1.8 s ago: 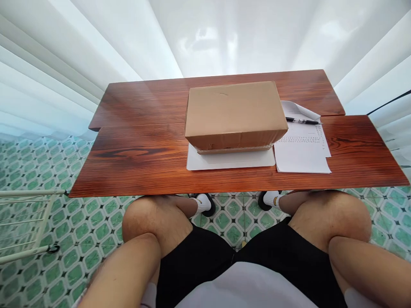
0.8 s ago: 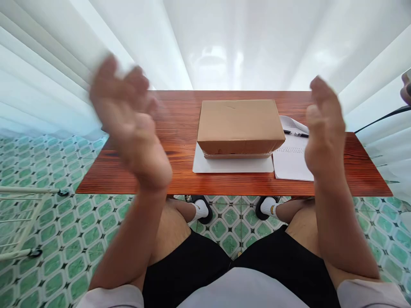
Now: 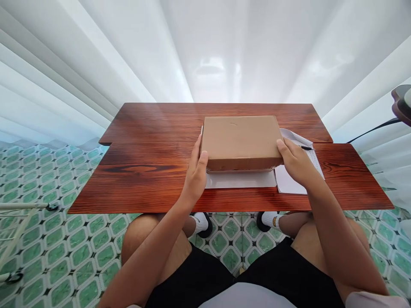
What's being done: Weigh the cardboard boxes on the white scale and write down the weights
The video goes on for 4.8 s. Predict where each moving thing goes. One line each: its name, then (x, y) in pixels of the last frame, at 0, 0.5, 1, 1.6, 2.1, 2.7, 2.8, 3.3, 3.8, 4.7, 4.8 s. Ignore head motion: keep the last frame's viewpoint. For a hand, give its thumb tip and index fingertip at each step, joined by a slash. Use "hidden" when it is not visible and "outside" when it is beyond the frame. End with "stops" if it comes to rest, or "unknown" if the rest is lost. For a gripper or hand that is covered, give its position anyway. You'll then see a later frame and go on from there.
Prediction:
brown cardboard box: (242, 142) (233, 137) (215, 132) (169, 131) (151, 140) (152, 143) (152, 143) (152, 145) (151, 145) (146, 145) (146, 145)
left hand: (204, 150)/(203, 134) (189, 148)/(187, 130) (164, 145)/(163, 126) (103, 140)/(108, 126) (91, 145)/(91, 135) (99, 147)/(100, 139) (100, 148)/(101, 139) (104, 151)/(101, 142) (106, 154)/(87, 143) (199, 174)/(213, 159) (207, 178)/(225, 166)
right hand: (278, 139)/(269, 143) (269, 139)/(260, 134) (244, 136)/(240, 124) (192, 133)/(194, 118) (165, 143)/(169, 123) (166, 146)/(172, 128) (166, 146)/(171, 127) (165, 147)/(171, 127) (174, 150)/(185, 126) (294, 145)/(288, 145) (301, 145)/(296, 144)

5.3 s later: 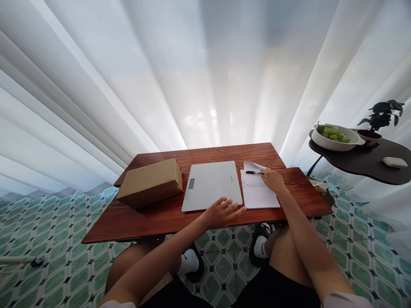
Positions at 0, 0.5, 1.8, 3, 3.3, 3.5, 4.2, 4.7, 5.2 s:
black pen: (256, 173) (257, 173) (258, 182) stops
left hand: (233, 214)/(244, 208) (248, 217)/(259, 210) (251, 223)/(263, 217) stops
right hand: (262, 174)/(260, 170) (261, 174)/(261, 174) (246, 182)/(251, 187) stops

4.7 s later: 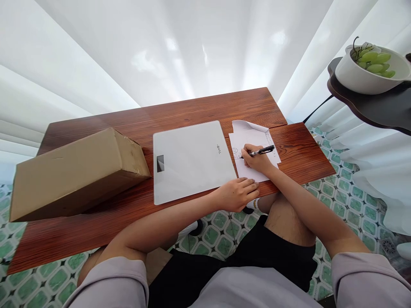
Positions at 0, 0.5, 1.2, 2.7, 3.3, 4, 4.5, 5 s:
brown cardboard box: (81, 175) (81, 175) (81, 175) (81, 175) (81, 175) (104, 167) (100, 168) (93, 168)
black pen: (258, 152) (257, 152) (256, 154) (248, 147) (252, 144) (257, 142) stops
left hand: (249, 198)/(258, 192) (249, 199)/(258, 192) (250, 199)/(257, 193) (254, 208)/(258, 202) (46, 206)/(19, 190) (21, 204)/(7, 193) (20, 200)/(31, 188) (12, 203)/(17, 189)
right hand: (241, 151)/(247, 158) (241, 151)/(247, 157) (242, 152)/(247, 158) (242, 141)/(243, 149) (238, 143)/(240, 151) (178, 154)/(179, 147) (105, 169)/(121, 152) (108, 167)/(117, 150)

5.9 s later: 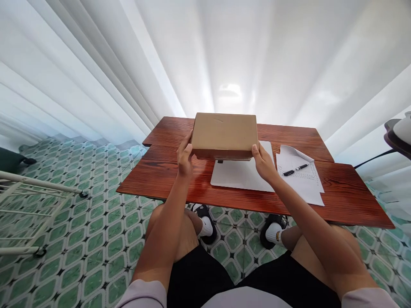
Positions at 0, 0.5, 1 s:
brown cardboard box: (225, 136) (249, 145) (251, 150)
left hand: (191, 143)/(194, 131) (220, 152)/(221, 138) (223, 156)/(225, 142)
right hand: (254, 144)/(250, 134) (281, 154)/(272, 148) (285, 156)/(275, 153)

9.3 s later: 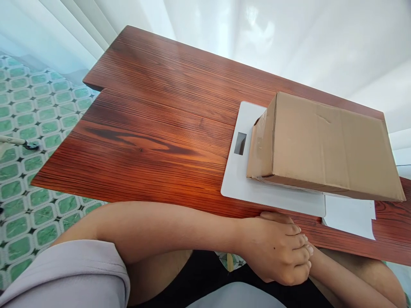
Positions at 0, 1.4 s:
right hand: (278, 208)/(281, 210) (282, 227)/(285, 218)

